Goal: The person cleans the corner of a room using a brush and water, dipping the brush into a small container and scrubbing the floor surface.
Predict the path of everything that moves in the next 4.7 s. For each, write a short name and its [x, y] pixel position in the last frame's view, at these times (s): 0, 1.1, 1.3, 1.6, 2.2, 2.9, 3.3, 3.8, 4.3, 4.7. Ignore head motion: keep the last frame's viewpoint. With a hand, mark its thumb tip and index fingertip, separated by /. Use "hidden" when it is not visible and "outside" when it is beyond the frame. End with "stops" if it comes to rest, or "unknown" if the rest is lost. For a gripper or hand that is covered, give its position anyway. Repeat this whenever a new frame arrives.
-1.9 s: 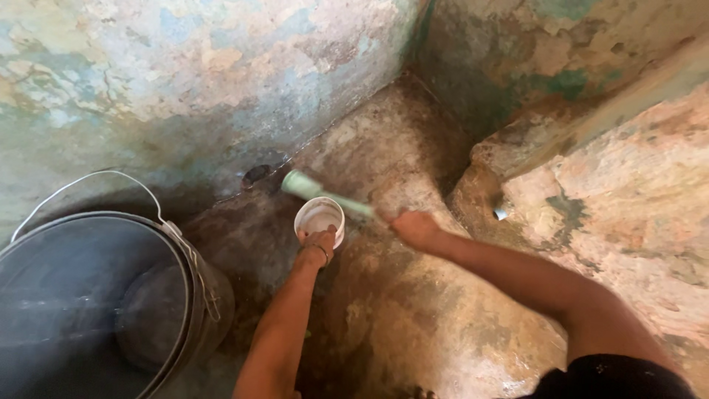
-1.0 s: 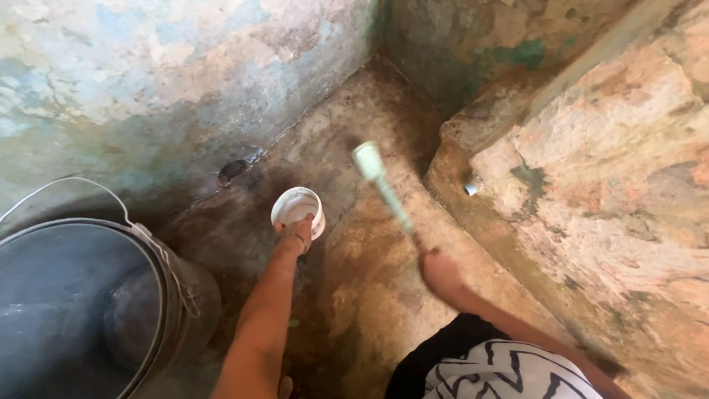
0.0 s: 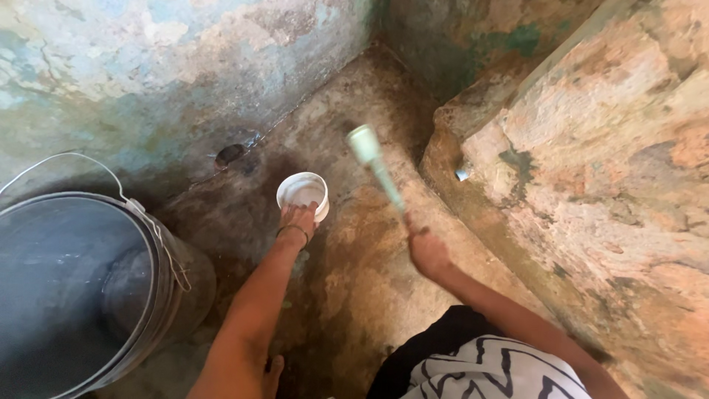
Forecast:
pale green long-handled scrub brush: [382, 176] [374, 145] [345, 179] [404, 144] [399, 137] [358, 120] [394, 111] [367, 129] [387, 151] [369, 176]
right hand: [413, 238]/[411, 211] [406, 198]/[400, 173] [407, 224]/[395, 201] [419, 203]/[420, 178] [414, 190]/[413, 161] [377, 171]/[378, 163] [398, 162]/[402, 138] [390, 188]/[387, 160] [408, 217]/[408, 190] [415, 237]/[406, 209]

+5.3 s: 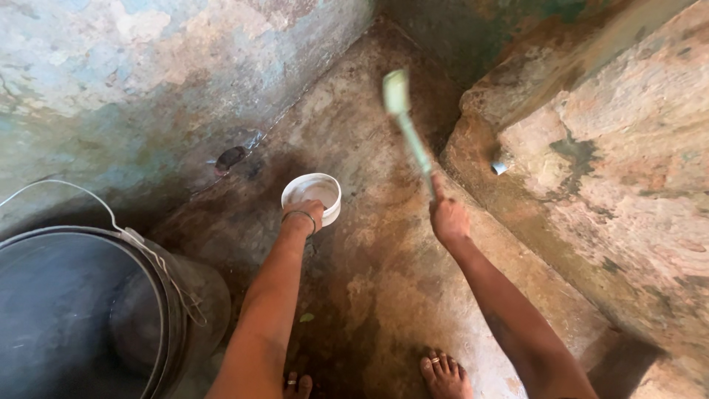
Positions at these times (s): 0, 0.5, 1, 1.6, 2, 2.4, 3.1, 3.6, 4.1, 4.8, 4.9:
pale green long-handled scrub brush: [410, 133] [385, 115] [324, 159] [399, 93] [336, 150] [402, 121] [362, 201] [364, 203] [388, 189] [350, 211] [381, 187]
small white plastic container: [311, 198] [310, 198] [313, 202] [311, 200] [311, 199] [311, 200] [310, 206] [311, 222] stops
left hand: [313, 220]/[319, 216] [313, 219]/[320, 215] [315, 221]/[321, 216] [313, 222]/[319, 217] [313, 220]/[319, 216] [315, 219]/[318, 216] [329, 232]/[325, 217] [334, 239]/[332, 227] stops
right hand: [431, 205]/[433, 180] [418, 179]/[415, 149] [387, 183]/[378, 169] [417, 144]/[424, 116] [396, 183]/[387, 168] [425, 183]/[423, 158] [410, 263]/[407, 235] [405, 266]/[404, 238] [420, 260]/[421, 231] [402, 267]/[395, 237] [420, 250]/[420, 223]

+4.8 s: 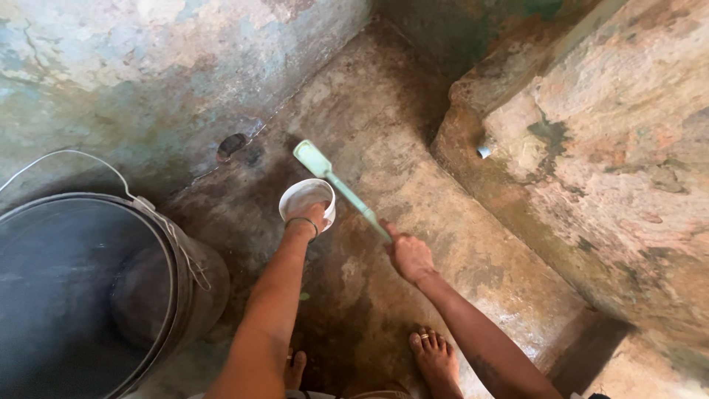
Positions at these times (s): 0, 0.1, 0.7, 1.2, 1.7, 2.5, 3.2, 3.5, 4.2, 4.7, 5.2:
pale green long-handled scrub brush: [345, 191] [374, 169] [342, 175] [345, 173] [378, 153] [330, 182] [335, 175] [397, 143] [373, 110] [377, 101] [314, 153]
right hand: [391, 243]/[385, 216] [408, 229]/[409, 204] [391, 226]/[389, 202] [392, 228]/[386, 204] [411, 219]/[407, 194] [391, 228]/[378, 209] [392, 224]/[383, 205] [415, 206]/[418, 183] [392, 173]/[392, 151] [394, 155]/[397, 133] [364, 185]/[358, 168]

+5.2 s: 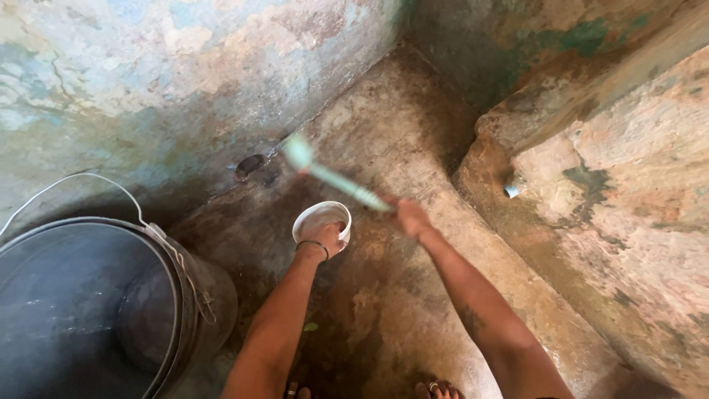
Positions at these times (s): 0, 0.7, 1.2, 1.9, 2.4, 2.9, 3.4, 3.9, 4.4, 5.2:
pale green long-handled scrub brush: [333, 178] [357, 170] [350, 176] [354, 206] [343, 148] [317, 181] [367, 216] [356, 178] [330, 150] [342, 184]
small white plastic container: [322, 226] [322, 227] [321, 226] [324, 230] [324, 230] [328, 235] [409, 259] [450, 239] [462, 259] [462, 262]
left hand: [343, 243]/[343, 229] [342, 244]/[343, 229] [343, 243]/[343, 228] [351, 244]/[341, 229] [361, 217]/[355, 208] [297, 227]/[283, 209] [327, 243]/[324, 229] [336, 225]/[329, 198] [322, 191]/[315, 186] [330, 225]/[322, 214]
right hand: [383, 216]/[378, 196] [399, 209]/[397, 187] [396, 223]/[392, 196] [401, 260]/[399, 233] [352, 265]/[368, 234] [335, 262]/[332, 251] [385, 231]/[385, 230] [429, 255]/[436, 247] [448, 277]/[439, 270] [448, 277]/[439, 271]

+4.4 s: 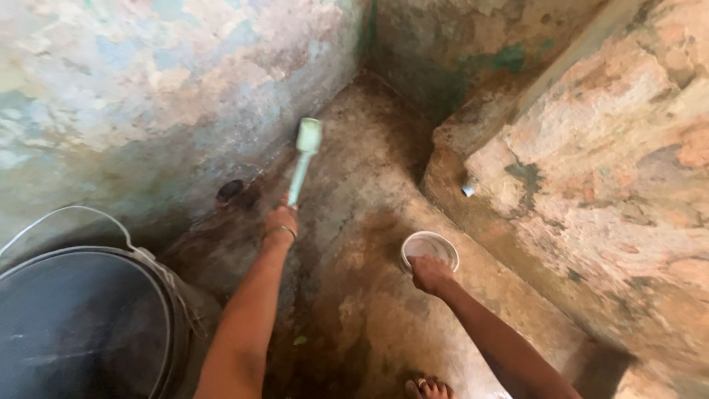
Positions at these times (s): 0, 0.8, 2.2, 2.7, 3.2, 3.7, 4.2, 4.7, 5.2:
pale green long-handled scrub brush: [301, 168] [315, 199] [310, 230] [278, 234] [349, 233] [366, 229] [316, 192] [307, 177] [361, 200]
left hand: [297, 206]/[291, 203] [308, 237]/[300, 228] [302, 281]/[291, 268] [281, 290]/[266, 270] [315, 277]/[311, 254] [340, 274]/[331, 254] [310, 237]/[299, 230] [302, 221]/[291, 220] [326, 237]/[319, 223]
right hand: [420, 273]/[411, 268] [419, 273]/[411, 268] [420, 269]/[411, 265] [418, 270]/[410, 264] [419, 269]/[411, 264] [418, 267]/[408, 262] [418, 266]/[407, 261] [416, 261]/[406, 257] [414, 255]/[405, 252]

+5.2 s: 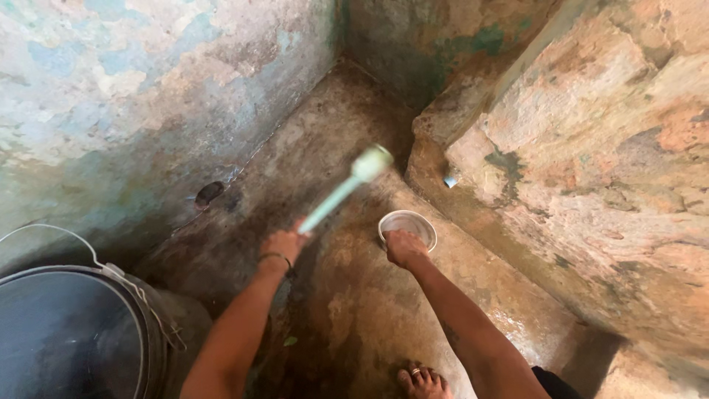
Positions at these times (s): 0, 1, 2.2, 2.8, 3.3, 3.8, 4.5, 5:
pale green long-handled scrub brush: [340, 193] [348, 149] [370, 142] [376, 152] [348, 145] [306, 148] [286, 172] [298, 225]
left hand: [306, 232]/[299, 218] [335, 189]/[326, 186] [342, 178]/[340, 161] [346, 186]/[344, 169] [332, 190]/[323, 181] [298, 191]/[288, 183] [283, 218]/[274, 212] [283, 276]/[273, 266]

